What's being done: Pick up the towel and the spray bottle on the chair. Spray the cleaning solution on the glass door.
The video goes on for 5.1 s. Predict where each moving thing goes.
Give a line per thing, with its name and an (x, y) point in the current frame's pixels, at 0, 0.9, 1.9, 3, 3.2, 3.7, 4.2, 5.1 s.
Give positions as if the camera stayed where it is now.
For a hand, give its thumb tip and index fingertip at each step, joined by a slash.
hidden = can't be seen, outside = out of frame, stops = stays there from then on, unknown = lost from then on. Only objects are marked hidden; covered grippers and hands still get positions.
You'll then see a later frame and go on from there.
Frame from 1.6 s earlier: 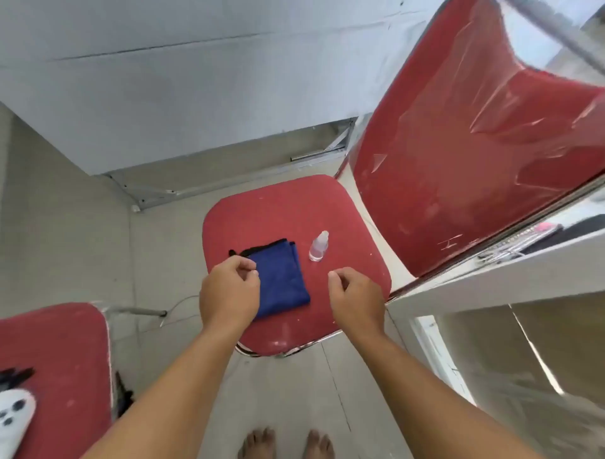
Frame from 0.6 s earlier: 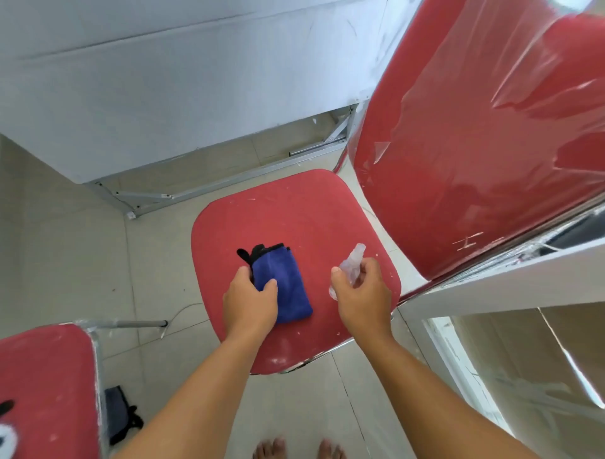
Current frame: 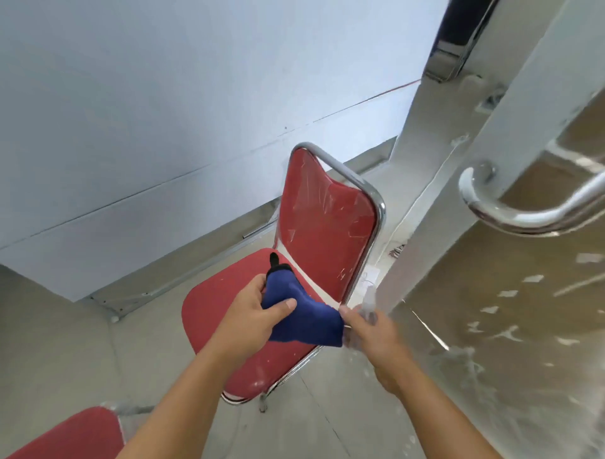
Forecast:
blue towel with black trim: (298, 312) outside hidden hidden hidden hidden hidden hidden
small clear spray bottle: (365, 312) outside hidden hidden hidden hidden hidden hidden
left hand: (291, 302)/(289, 288) outside unknown
right hand: (338, 306)/(342, 320) outside unknown

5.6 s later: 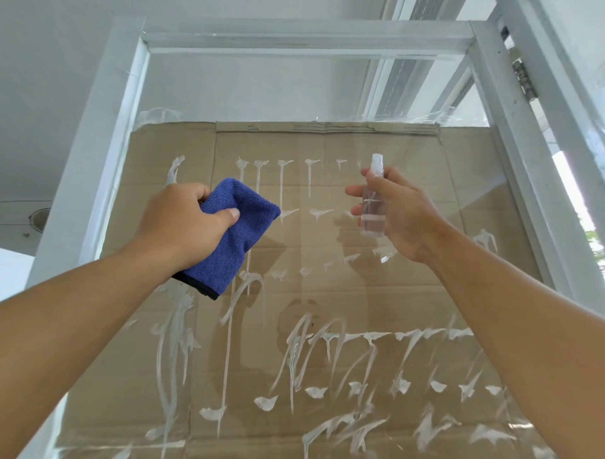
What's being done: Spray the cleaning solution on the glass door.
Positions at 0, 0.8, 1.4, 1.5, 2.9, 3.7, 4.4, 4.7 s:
blue towel with black trim: (227, 238) (198, 235) (142, 241) (130, 236) (64, 215) (42, 245) (40, 297) (31, 348)
small clear spray bottle: (374, 197) (385, 172) (328, 178) (316, 180) (206, 182) (182, 251) (169, 306) (147, 364)
left hand: (235, 207)/(223, 216) (206, 203)/(191, 215) (143, 208)/(127, 221) (127, 202)/(110, 210) (47, 181)/(30, 181) (26, 212)/(6, 212) (28, 265)/(10, 267) (20, 312)/outside
right hand: (366, 172)/(355, 176) (383, 177)/(377, 136) (327, 180)/(316, 143) (315, 181)/(303, 145) (203, 195)/(202, 136) (176, 203)/(164, 236) (172, 262)/(151, 309) (160, 311)/(128, 372)

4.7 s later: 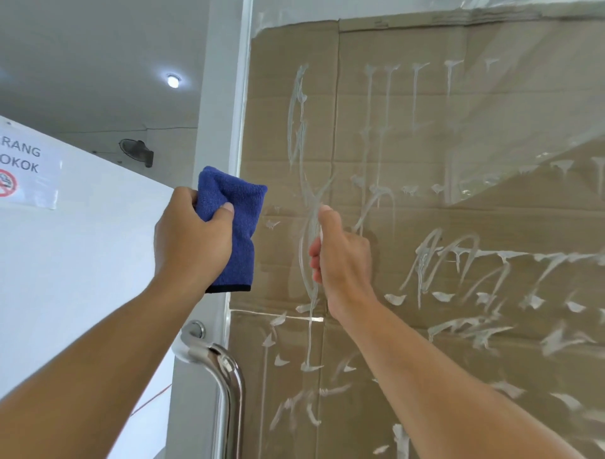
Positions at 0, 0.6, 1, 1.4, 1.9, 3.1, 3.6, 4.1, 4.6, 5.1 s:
blue towel with black trim: (232, 230) (249, 255) (276, 255) (299, 249) (326, 244) (453, 232) (496, 230) (531, 232) (558, 238) (569, 261)
small clear spray bottle: (321, 251) (356, 279) (404, 274) (424, 274) (466, 261) outside outside outside outside outside
left hand: (222, 200)/(208, 204) (240, 224)/(229, 230) (269, 222)/(257, 228) (293, 217)/(280, 222) (321, 211)/(309, 214) (451, 199)/(437, 205) (496, 196)/(479, 201) (530, 198)/(517, 203) (556, 203)/(542, 208) (568, 224)/(549, 229)
right hand: (326, 209)/(309, 254) (366, 234)/(340, 281) (415, 213)/(391, 256) (426, 217)/(416, 259) (474, 208)/(461, 243) outside outside outside outside outside

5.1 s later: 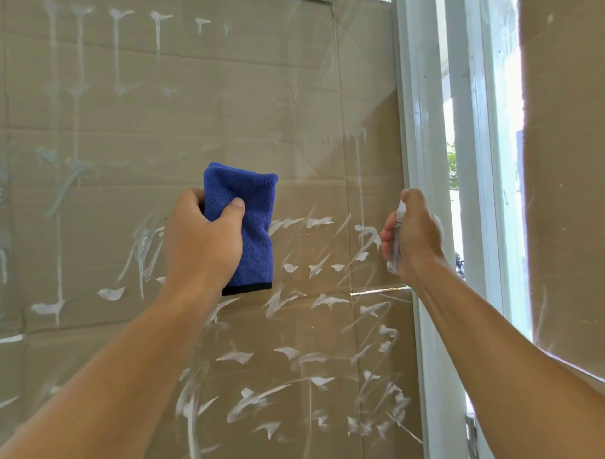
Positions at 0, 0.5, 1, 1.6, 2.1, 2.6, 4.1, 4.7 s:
blue towel with black trim: (243, 228) (252, 283) (258, 298) (236, 307) (204, 301) (173, 306) (44, 317) outside
small clear spray bottle: (396, 238) (404, 292) (398, 301) (372, 312) (347, 290) (324, 297) (232, 299) (187, 301)
left hand: (233, 192)/(225, 199) (246, 247)/(239, 252) (252, 263)/(245, 265) (231, 269)/(223, 274) (197, 263)/(188, 270) (164, 268)/(157, 273) (17, 295)/(42, 287) (2, 314)/outside
right hand: (402, 194)/(389, 220) (410, 248)/(395, 275) (401, 253)/(387, 285) (373, 264)/(361, 299) (351, 241)/(338, 274) (328, 243)/(312, 287) (237, 247)/(221, 285) (192, 244)/(174, 285)

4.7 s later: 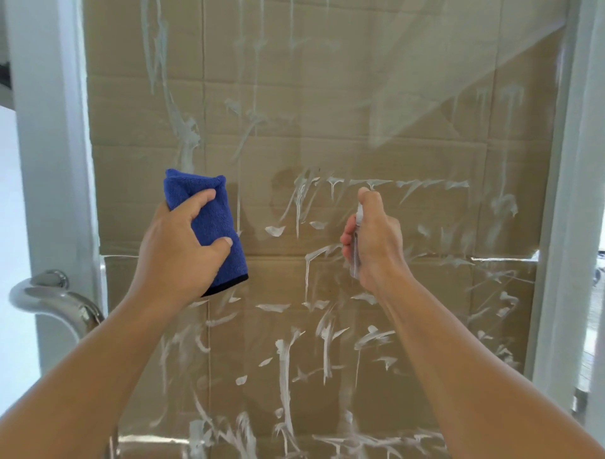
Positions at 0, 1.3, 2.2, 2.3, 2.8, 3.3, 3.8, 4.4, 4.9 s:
blue towel with black trim: (209, 233) (138, 241) (88, 249) (78, 243) (67, 254) (85, 261) (79, 318) (117, 366) (149, 349)
small clear spray bottle: (355, 242) (309, 251) (200, 290) (187, 295) (157, 307) (173, 344) (189, 381) (242, 359) (270, 362)
left hand: (228, 234)/(209, 184) (144, 257)/(142, 191) (94, 264)/(96, 206) (85, 260)/(88, 202) (72, 261)/(67, 209) (89, 270)/(88, 213) (78, 340)/(92, 272) (123, 389)/(132, 319) (152, 368)/(158, 303)
right hand: (359, 193)/(349, 227) (314, 205)/(298, 239) (205, 258)/(189, 301) (192, 267)/(175, 309) (159, 281)/(149, 324) (191, 311)/(174, 358) (196, 342)/(173, 393) (259, 323)/(230, 360) (289, 318)/(267, 346)

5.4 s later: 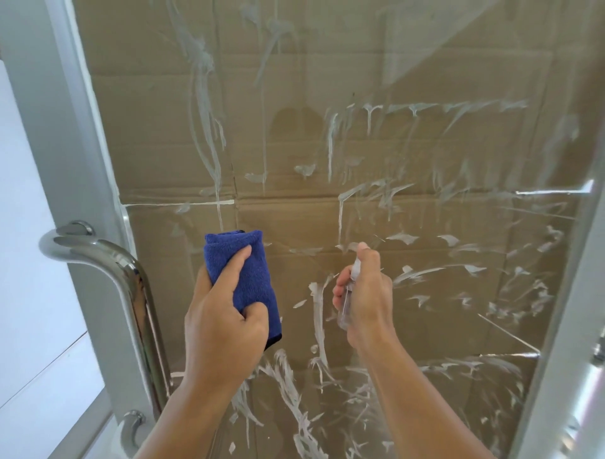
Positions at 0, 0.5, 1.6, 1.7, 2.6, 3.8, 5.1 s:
blue towel with black trim: (242, 288) (262, 274) (257, 258) (259, 266) (305, 283) (348, 279) (444, 279)
small clear spray bottle: (348, 294) (366, 263) (359, 200) (369, 219) (467, 266) (529, 275) outside
left hand: (248, 304)/(245, 246) (267, 290)/(264, 232) (264, 276)/(260, 213) (266, 281)/(263, 220) (310, 299)/(309, 240) (351, 295)/(353, 238) (446, 294)/(450, 241)
right hand: (358, 247)/(341, 282) (378, 215)/(360, 249) (341, 190)/(361, 173) (355, 210)/(370, 195) (459, 249)/(469, 216) (514, 264)/(532, 232) (604, 264)/outside

